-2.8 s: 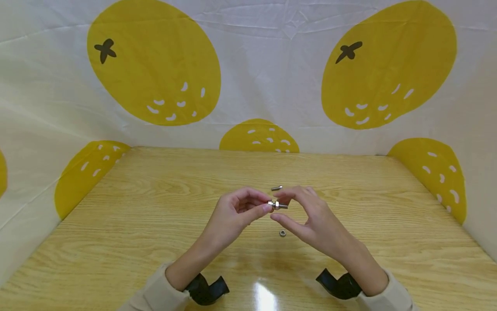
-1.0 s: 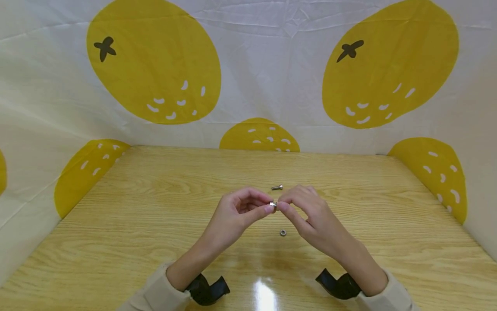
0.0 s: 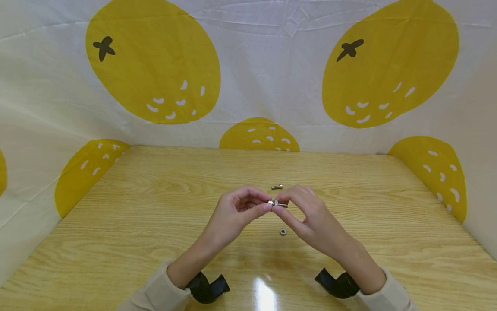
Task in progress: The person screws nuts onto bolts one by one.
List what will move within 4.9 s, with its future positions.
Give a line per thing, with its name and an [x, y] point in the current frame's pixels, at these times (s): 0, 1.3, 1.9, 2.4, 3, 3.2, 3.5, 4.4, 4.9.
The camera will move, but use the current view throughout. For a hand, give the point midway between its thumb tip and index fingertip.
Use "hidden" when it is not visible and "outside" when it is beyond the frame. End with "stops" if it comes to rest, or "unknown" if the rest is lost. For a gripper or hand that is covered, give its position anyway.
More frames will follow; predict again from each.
silver bolt: [278, 205] [274, 205] [278, 205] [278, 206] [277, 205] [275, 205] [278, 206] [260, 194] [245, 196]
silver hex nut: [276, 203] [276, 206] [275, 205] [275, 205] [275, 204] [275, 205] [274, 205] [257, 194] [243, 195]
left hand: [271, 206] [271, 207] [271, 206] [271, 206] [271, 206] [272, 207] [271, 206] [255, 196] [241, 196]
right hand: [273, 210] [276, 211] [272, 210] [273, 209] [275, 210] [276, 211] [273, 210] [278, 208] [295, 212]

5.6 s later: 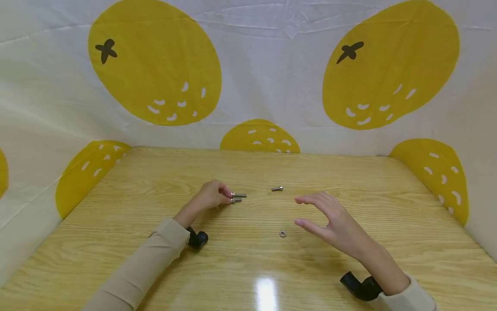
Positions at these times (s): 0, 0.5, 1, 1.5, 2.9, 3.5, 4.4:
silver bolt: [277, 188] [277, 188] [277, 188] [277, 188] [275, 181] [263, 174] [249, 190]
left hand: [229, 201] [245, 190] [270, 184] [274, 188] [270, 185] [258, 175] [248, 190]

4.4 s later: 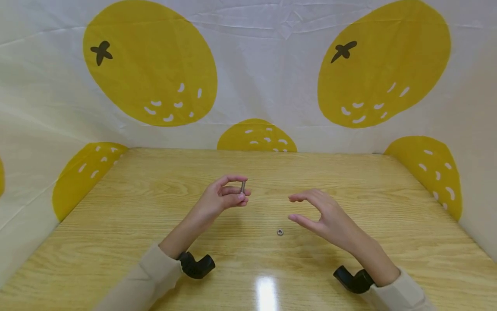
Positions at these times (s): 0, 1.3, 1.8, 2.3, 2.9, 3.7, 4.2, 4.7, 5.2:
silver bolt: [243, 188] [257, 203] [259, 204] [261, 199] [271, 199] [274, 201] stops
silver hex nut: [280, 232] [279, 230] [281, 231] [279, 207] [280, 199] stops
left hand: [244, 189] [252, 203] [253, 204] [255, 199] [264, 199] [267, 203] stops
right hand: [290, 211] [280, 235] [281, 235] [279, 212] [281, 204] [283, 206] [283, 208] [282, 210] [285, 203]

